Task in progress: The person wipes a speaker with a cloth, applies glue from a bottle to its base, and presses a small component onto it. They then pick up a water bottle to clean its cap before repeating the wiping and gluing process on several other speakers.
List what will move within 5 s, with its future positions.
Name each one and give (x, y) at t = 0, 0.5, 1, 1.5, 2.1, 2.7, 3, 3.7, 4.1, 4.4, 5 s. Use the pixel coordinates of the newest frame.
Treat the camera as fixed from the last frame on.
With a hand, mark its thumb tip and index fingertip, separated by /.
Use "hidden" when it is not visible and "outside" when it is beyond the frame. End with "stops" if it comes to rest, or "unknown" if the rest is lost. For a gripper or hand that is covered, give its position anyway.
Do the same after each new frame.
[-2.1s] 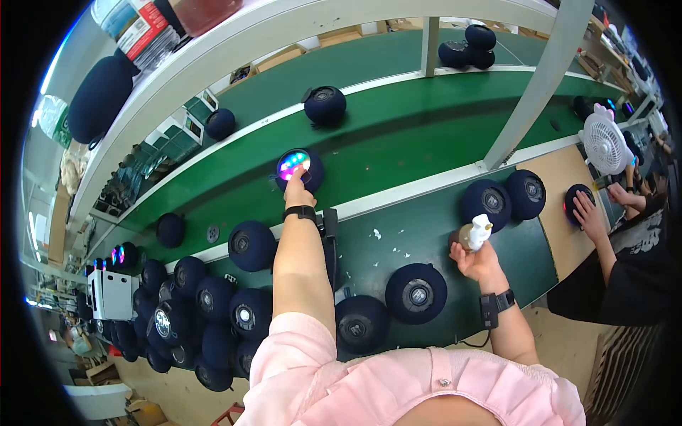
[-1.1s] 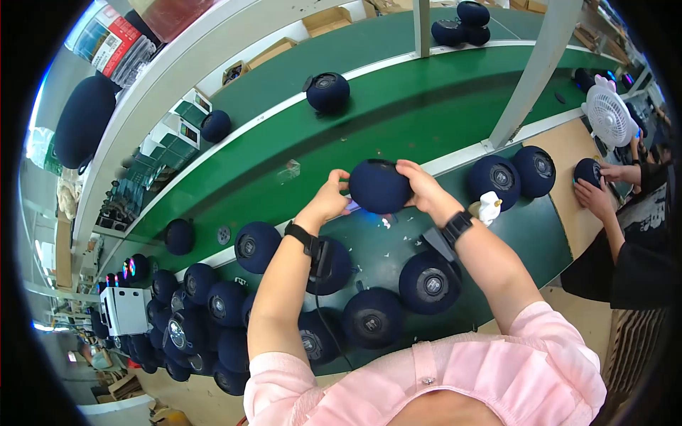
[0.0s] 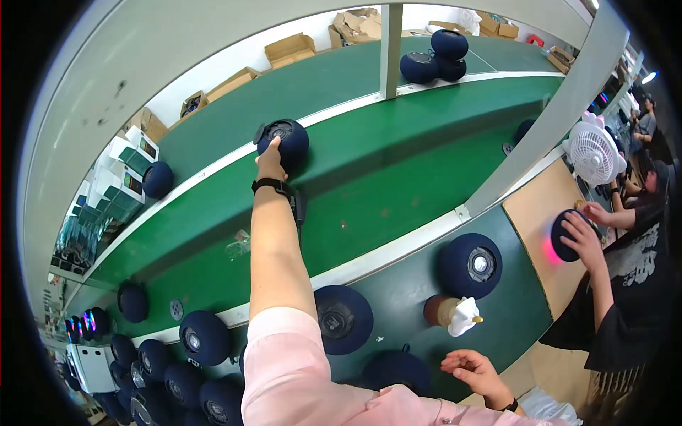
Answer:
glue bottle with cloth-wrapped nozzle: (449, 313) (449, 313) (449, 313) (449, 313) (449, 313) (449, 313) (449, 313) (449, 313) (477, 327) (537, 407) outside
round navy fabric speaker: (283, 145) (314, 134) (332, 221) (284, 362) (175, 359) outside outside outside (422, 403) (472, 350) (492, 396)
small dark round base cover: (260, 133) (312, 111) (349, 163) (335, 265) (340, 189) (349, 205) (360, 212) (369, 199) stops
left hand: (278, 137)/(266, 155) (319, 140)/(288, 127) (311, 211)/(308, 169) (274, 353)/(268, 278) (164, 359)/(154, 321) outside/(167, 398) outside/(181, 409) outside/(289, 424) (397, 399)/(408, 373) (463, 347)/(452, 334) outside/(502, 407)
right hand: (453, 372)/(449, 356) (449, 371)/(445, 355) (463, 337)/(445, 313) (335, 311)/(341, 300) (333, 206)/(339, 208) (347, 223)/(344, 221) (360, 228)/(352, 224) (447, 343)/(471, 318) (453, 334)/(473, 311) (512, 406)/(532, 377) outside/(511, 405)

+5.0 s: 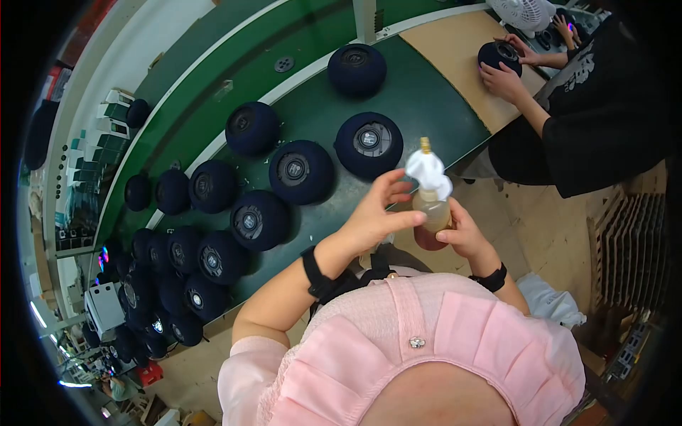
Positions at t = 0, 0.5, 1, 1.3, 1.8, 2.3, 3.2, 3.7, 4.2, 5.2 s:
glue bottle with cloth-wrapped nozzle: (430, 202) (437, 180) (467, 157) (455, 141) (439, 114) (420, 89) (403, 86) (406, 91) (428, 107) (442, 101)
left hand: (413, 207)/(401, 175) (454, 196)/(433, 154) (361, 129)/(357, 114) (359, 127)/(361, 118) (338, 126)/(332, 113) stops
right hand: (437, 235)/(431, 192) (471, 182)/(430, 166) (498, 154)/(466, 139) (480, 136)/(447, 128) (461, 111)/(443, 105) (432, 91)/(438, 82) (405, 92)/(432, 76) (413, 93)/(437, 82) (450, 102)/(436, 102) (453, 98)/(457, 93)

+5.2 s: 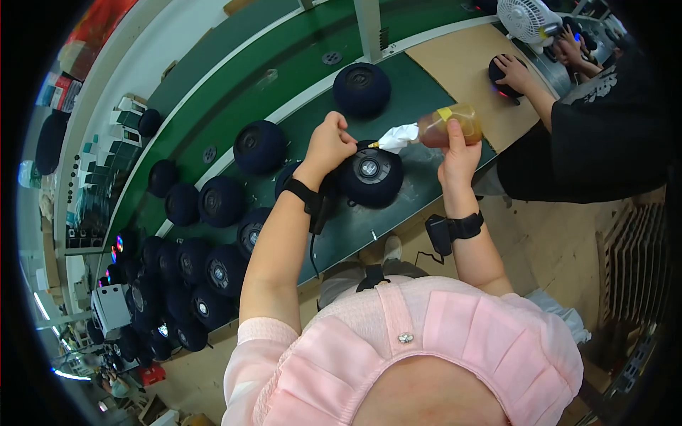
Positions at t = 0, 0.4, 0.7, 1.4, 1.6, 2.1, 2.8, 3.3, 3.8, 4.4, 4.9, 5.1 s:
glue bottle with cloth-wrapped nozzle: (439, 128) (416, 116) (412, 113) (437, 139) (441, 149) (450, 146) (435, 152) (453, 154) (456, 164) (455, 139) (435, 128) (432, 132)
round navy fabric speaker: (370, 174) (374, 173) (375, 173) (373, 172) (375, 182) (377, 184) (381, 181) (386, 175) (385, 176) (386, 182) stops
left hand: (351, 143)/(345, 129) (351, 148)/(341, 134) (351, 148)/(341, 134) (350, 152)/(341, 141) (346, 167)/(338, 157) (369, 158)/(367, 148) (367, 157)/(365, 145) (361, 167)/(350, 151) (379, 149)/(382, 136) (367, 153)/(359, 136) stops
right hand: (454, 121)/(458, 115) (413, 113)/(438, 100) (407, 112)/(434, 96) (462, 131)/(445, 132) (468, 139)/(450, 142) (463, 141)/(471, 132) (426, 160)/(461, 139) (481, 149)/(465, 147) (484, 155)/(467, 154) (467, 133)/(473, 125) (433, 127)/(457, 114) (426, 135)/(455, 116)

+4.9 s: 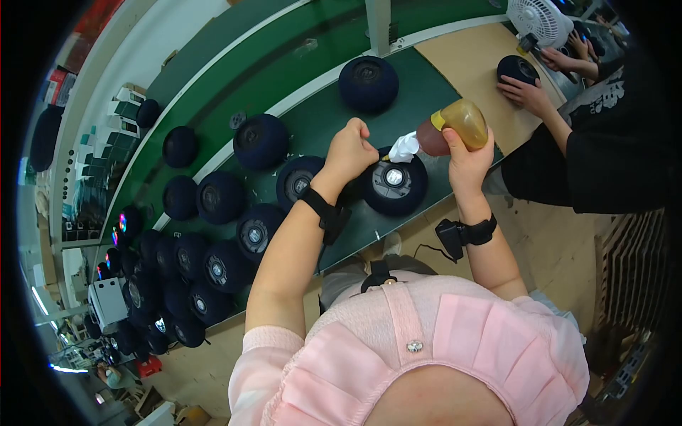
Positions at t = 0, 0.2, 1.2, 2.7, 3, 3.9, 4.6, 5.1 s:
glue bottle with cloth-wrapped nozzle: (447, 130) (444, 134) (460, 158) (470, 206) (480, 216) (470, 221) (475, 241) (474, 237)
round navy fabric speaker: (394, 181) (395, 179) (395, 175) (399, 175) (399, 175) (399, 175) (400, 176) (408, 169)
left hand: (370, 153)/(363, 136) (369, 153)/(362, 137) (372, 158)/(366, 142) (299, 90)/(294, 91) (283, 89)/(281, 94) (390, 129)/(390, 125) (411, 141)/(426, 129) (404, 136)/(400, 118)
right hand: (446, 130)/(470, 116) (438, 138)/(468, 119) (479, 154)/(456, 151) (486, 195)/(468, 195) (491, 207)/(478, 206) (485, 206)/(469, 203) (491, 229)/(475, 226) (492, 224)/(478, 223)

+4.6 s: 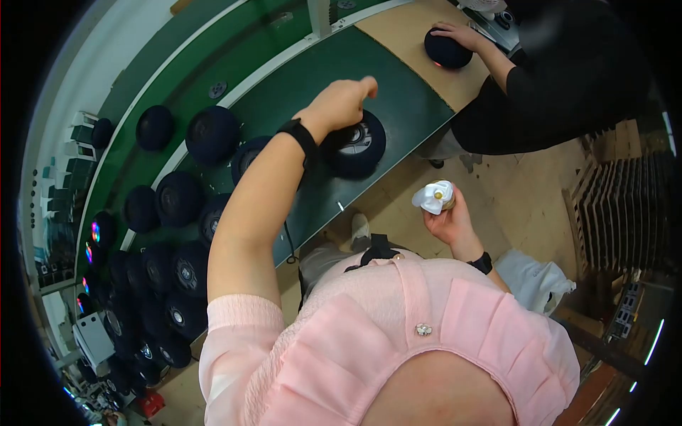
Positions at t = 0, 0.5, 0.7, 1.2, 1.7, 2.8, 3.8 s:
glue bottle with cloth-wrapped nozzle: (438, 198) (436, 193) (435, 188) (428, 177) (401, 155) (365, 176) (382, 179)
round navy fabric speaker: (353, 145) (359, 135) (362, 133) (382, 97) (388, 80) stops
round navy fabric speaker: (155, 128) (155, 128) (155, 128) (155, 128) (155, 128) (171, 111) (214, 107)
left hand: (358, 107)/(371, 93) (351, 104)/(345, 87) (345, 142)/(319, 118) (374, 113)/(349, 107) (231, 146)/(232, 131) (157, 110)/(166, 123) (189, 110)/(184, 102)
right hand: (453, 183)/(436, 184) (452, 178)/(438, 178) (451, 172)/(434, 171) (445, 160)/(428, 161) (413, 137)/(397, 141) (384, 156)/(365, 160) (402, 161)/(384, 164)

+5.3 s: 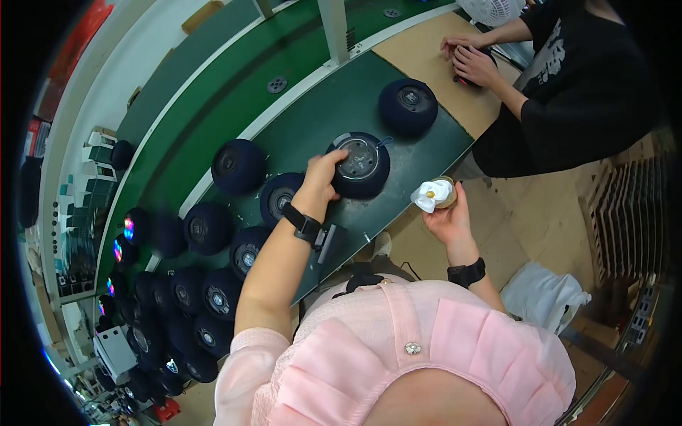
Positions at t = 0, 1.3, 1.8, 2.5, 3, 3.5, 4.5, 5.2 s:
glue bottle with cloth-wrapped nozzle: (438, 195) (450, 178) (445, 163) (418, 138) (414, 140) (420, 150) (399, 173) (417, 148)
round navy fabric speaker: (358, 165) (375, 179) (376, 179) (372, 177) (370, 177) (371, 177) (370, 168) (363, 173)
left hand: (344, 148)/(329, 152) (361, 170)/(359, 156) (353, 157)/(352, 138) (349, 157)/(337, 142) (348, 156)/(336, 142) (347, 157)/(336, 143) (347, 169)/(337, 155) (328, 162)/(315, 151)
right hand: (458, 180)/(436, 179) (480, 174)/(455, 164) (471, 160)/(457, 149) (421, 138)/(443, 123) (406, 146)/(440, 125) (428, 151)/(447, 137) (430, 166)/(406, 164) (433, 144)/(435, 132)

